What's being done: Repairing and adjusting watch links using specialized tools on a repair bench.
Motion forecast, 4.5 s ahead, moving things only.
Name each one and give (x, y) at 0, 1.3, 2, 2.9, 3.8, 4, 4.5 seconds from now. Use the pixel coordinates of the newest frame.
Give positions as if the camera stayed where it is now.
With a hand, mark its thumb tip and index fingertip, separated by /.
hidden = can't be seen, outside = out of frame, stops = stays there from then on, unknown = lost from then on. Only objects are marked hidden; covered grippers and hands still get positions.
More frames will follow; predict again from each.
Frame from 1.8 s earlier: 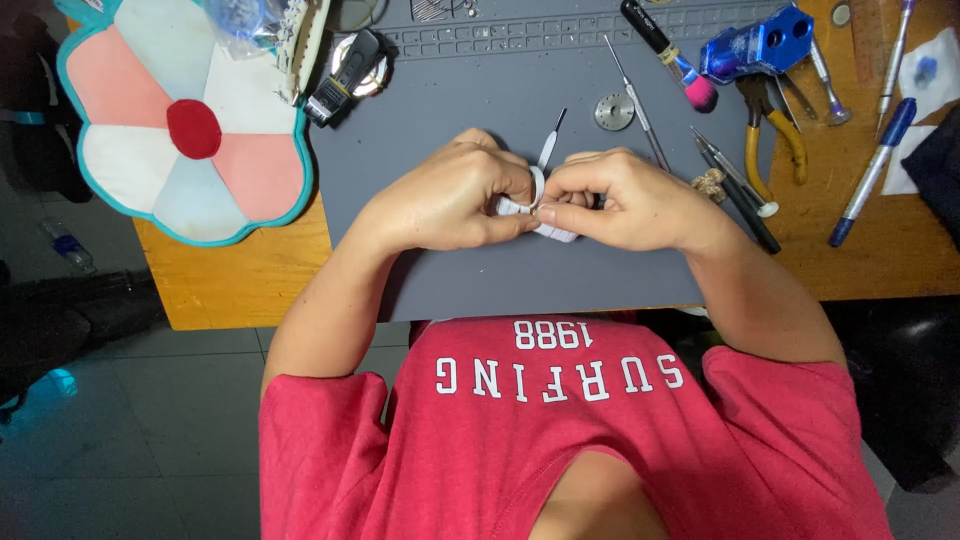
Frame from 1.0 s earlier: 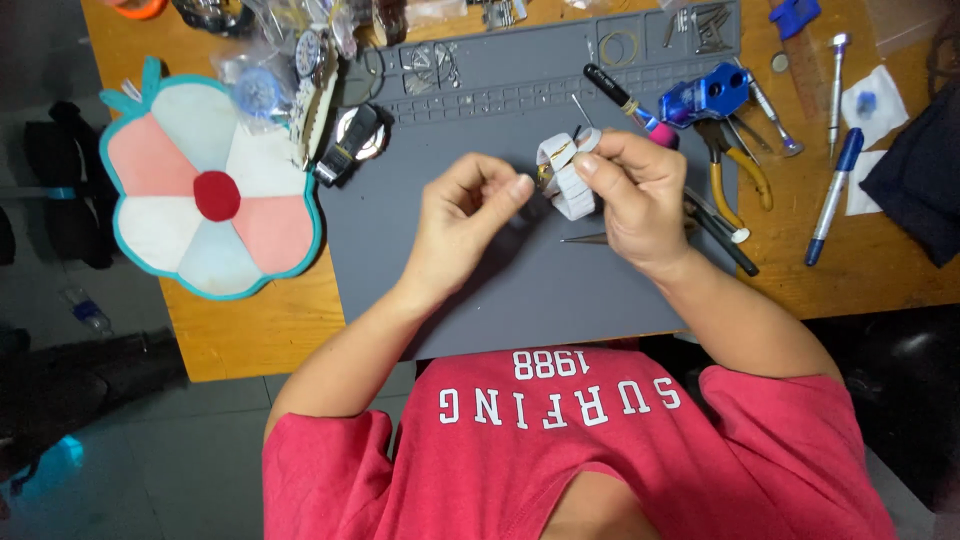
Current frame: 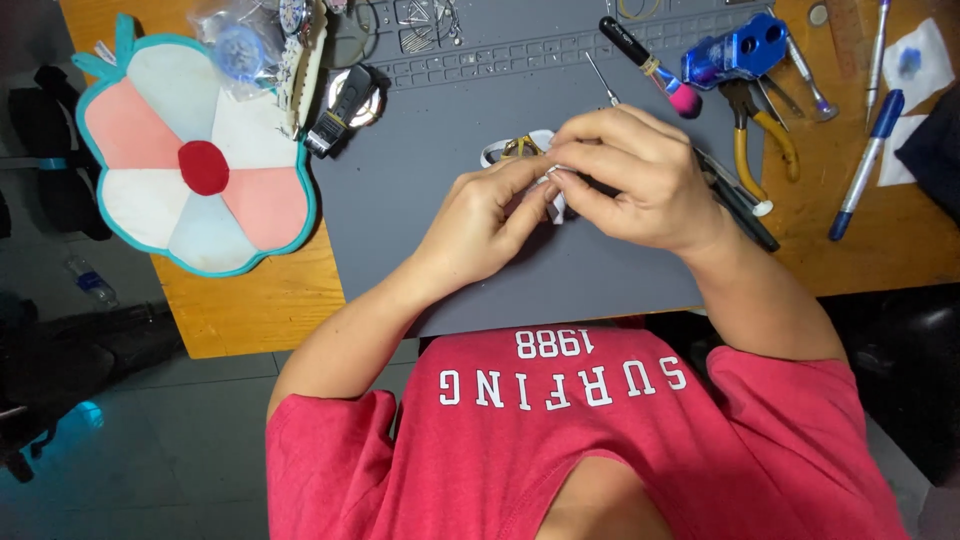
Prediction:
gold watch wrapped in white shoelace: (528, 162) (542, 155) (536, 141) (530, 145) (532, 167) (542, 163) (538, 139)
left hand: (555, 185)/(568, 165) (542, 168)/(530, 116) (534, 160)/(527, 148) (537, 170)/(541, 159) (559, 220)/(559, 214) (545, 200)/(556, 189) (530, 149)/(541, 150)
right hand: (554, 162)/(549, 159) (594, 115)/(592, 123) (560, 162)/(572, 182) (584, 208)/(576, 212) (528, 121)/(512, 139) (588, 34)/outside (569, 154)/(536, 135)

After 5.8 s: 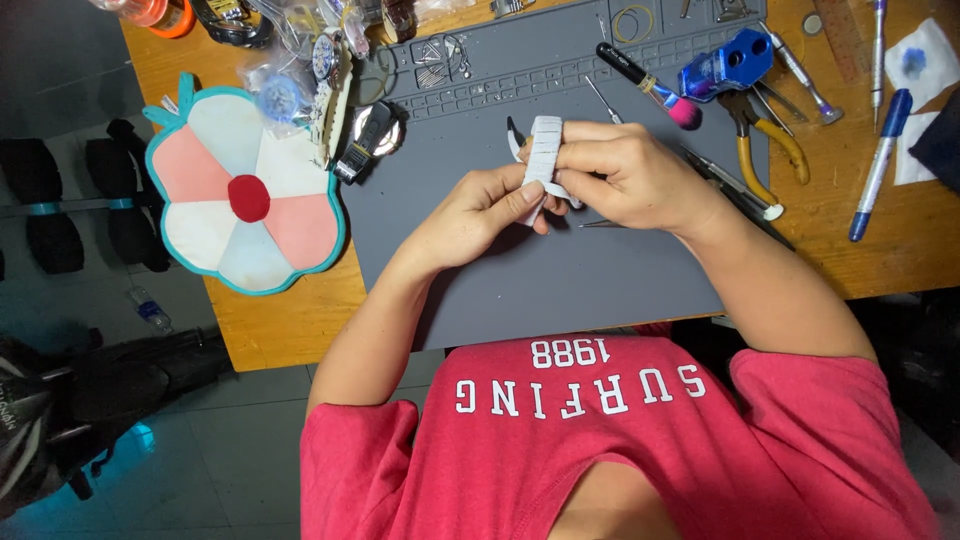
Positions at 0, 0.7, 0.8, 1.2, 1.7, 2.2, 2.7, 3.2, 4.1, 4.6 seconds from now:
gold watch wrapped in white shoelace: (542, 158) (539, 152) (538, 150) (527, 148) (506, 124) (522, 150) (534, 139) (548, 160) (563, 159) (525, 130)
left hand: (544, 182)/(559, 209) (526, 186)/(542, 173) (519, 165)/(542, 171) (513, 154)/(524, 163) (483, 130)/(500, 113) (503, 136)/(520, 135) (525, 151)/(534, 141) (557, 204)/(561, 175) (564, 195)/(561, 157) (514, 152)/(511, 120)
right hand: (549, 164)/(531, 178) (565, 163)/(567, 175) (564, 165)/(566, 174) (557, 180)/(548, 160) (581, 177)/(591, 186) (541, 150)/(539, 140) (535, 165)/(534, 178) (572, 162)/(554, 160) (578, 146)/(559, 148) (678, 62)/(668, 56)

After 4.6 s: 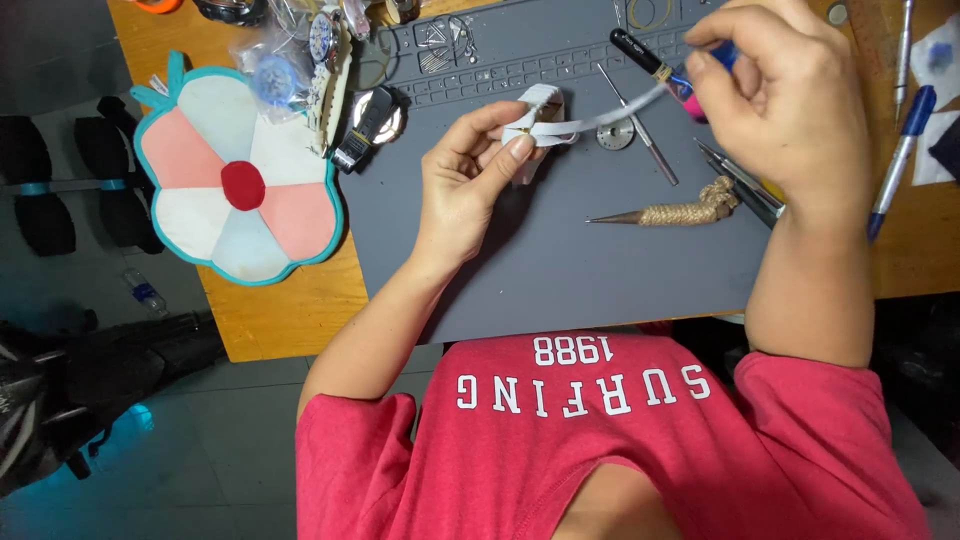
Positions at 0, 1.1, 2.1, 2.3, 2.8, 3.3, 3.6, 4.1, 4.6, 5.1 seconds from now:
gold watch wrapped in white shoelace: (537, 123) (543, 133) (554, 135) (554, 136) (549, 135) (546, 159) (538, 182) (595, 295) (601, 290) (578, 169)
left hand: (525, 146)/(522, 112) (542, 170)/(553, 136) (526, 166)/(548, 174) (540, 156)/(560, 166) (535, 152)/(556, 142) (538, 176)/(559, 178) (544, 233)/(551, 222) (581, 265)/(655, 263) (601, 231)/(597, 220) (593, 155)/(558, 147)
right hand: (704, 53)/(694, 47) (583, 147)/(590, 128) (582, 153)/(589, 155) (575, 167)/(573, 171) (582, 168)/(571, 170) (581, 176)/(585, 175) (578, 201)/(572, 200) (624, 237)/(595, 236) (634, 230)/(612, 227) (603, 151)/(605, 146)

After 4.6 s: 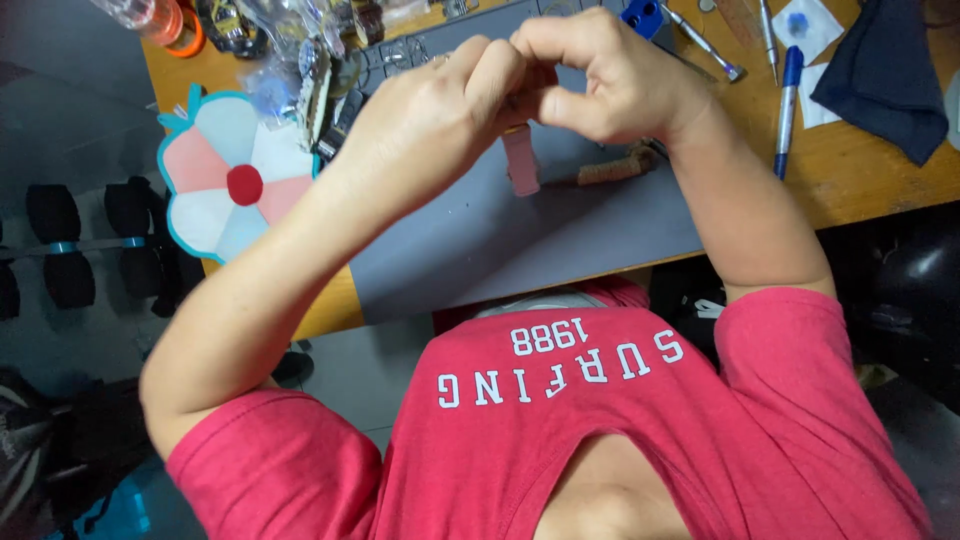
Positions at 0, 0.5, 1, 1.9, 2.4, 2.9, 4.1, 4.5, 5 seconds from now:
gold watch wrapped in white shoelace: (521, 154) (499, 81) (531, 56) (526, 101) (522, 128) (493, 98) (483, 88) stops
left hand: (511, 103)/(499, 80) (510, 71)/(485, 74) (474, 92)/(493, 74) (481, 168)/(496, 171) (518, 114)/(511, 90) (509, 106)/(484, 110) (489, 87)/(459, 95) (475, 78)/(468, 108) (481, 94)/(466, 96)
right hand: (535, 98)/(517, 94) (510, 56)/(513, 53) (515, 68)/(505, 61) (511, 103)/(506, 106) (521, 76)/(512, 77) (511, 61)/(515, 64) (498, 96)/(500, 92) (507, 88)/(490, 73) (499, 90)/(489, 73)

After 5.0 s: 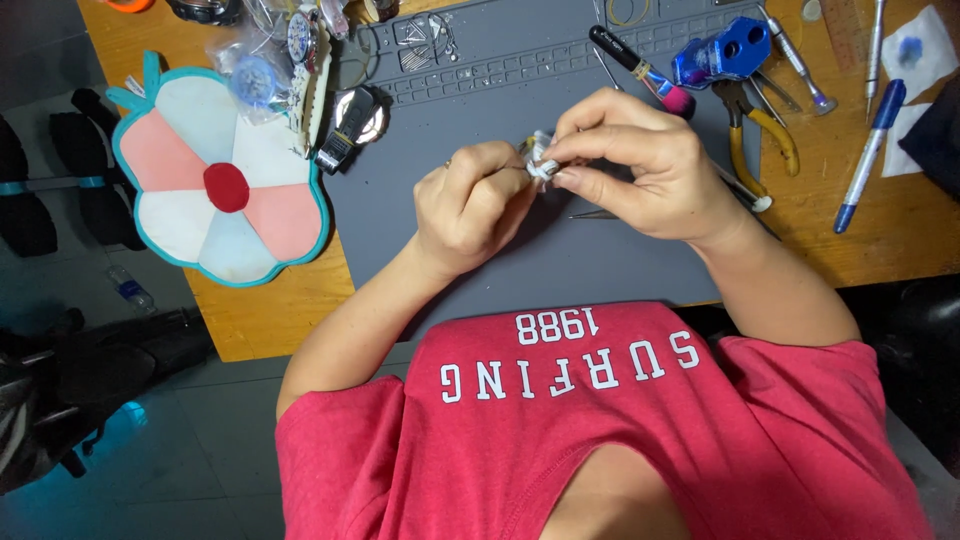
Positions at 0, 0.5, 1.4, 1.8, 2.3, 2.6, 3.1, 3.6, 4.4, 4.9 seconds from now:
gold watch wrapped in white shoelace: (540, 159) (552, 153) (545, 139) (528, 130) (546, 130) (548, 131) (545, 130) (551, 133) (545, 137) (537, 131)
left hand: (533, 169)/(516, 173) (553, 183)/(534, 196) (548, 167)/(531, 183) (526, 137)/(507, 155) (547, 151)/(528, 169) (551, 153)/(529, 168) (541, 146)/(530, 155) (537, 150)/(524, 159) (532, 145)/(518, 165) (521, 139)/(515, 153)
right hand: (559, 174)/(549, 153) (584, 141)/(579, 150) (569, 163)/(568, 149) (564, 146)/(553, 149) (572, 114)/(568, 108) (571, 108)/(567, 97) (585, 143)/(580, 129) (596, 132)/(585, 128) (568, 136)/(569, 139) (557, 131)/(549, 136)

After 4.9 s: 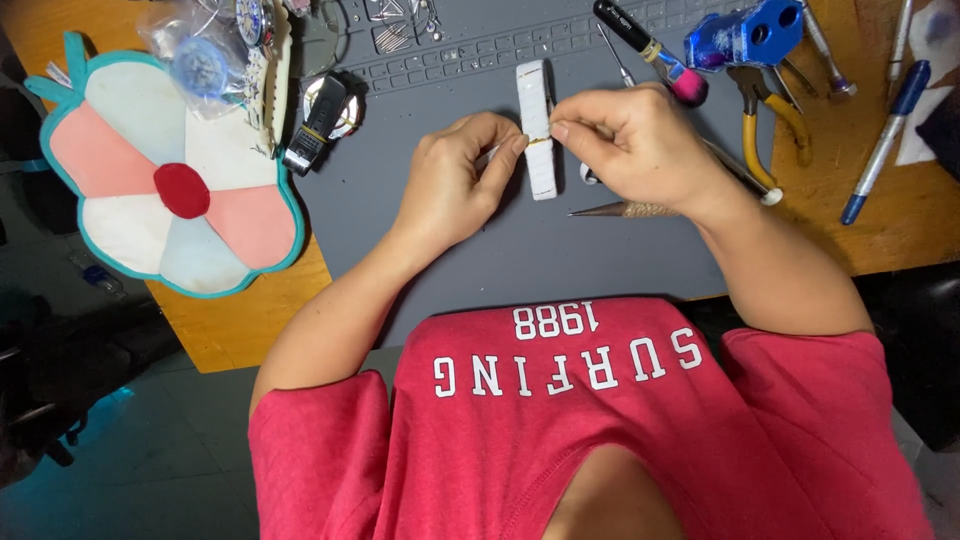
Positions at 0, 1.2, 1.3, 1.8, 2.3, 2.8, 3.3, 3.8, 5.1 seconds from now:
left hand: (519, 142)/(511, 156) (524, 128)/(519, 128) (520, 120)/(519, 119) (528, 128)/(533, 121) (526, 121)/(524, 117) (535, 131)/(535, 88) (521, 126)/(519, 122) (532, 128)/(526, 125) (559, 167)/(562, 146)
right hand: (558, 130)/(548, 135) (585, 151)/(566, 118) (588, 155)/(571, 117) (578, 150)/(572, 133) (569, 142)/(556, 126) (574, 123)/(566, 117) (597, 144)/(588, 102) (581, 146)/(571, 125) (561, 149)/(568, 132)

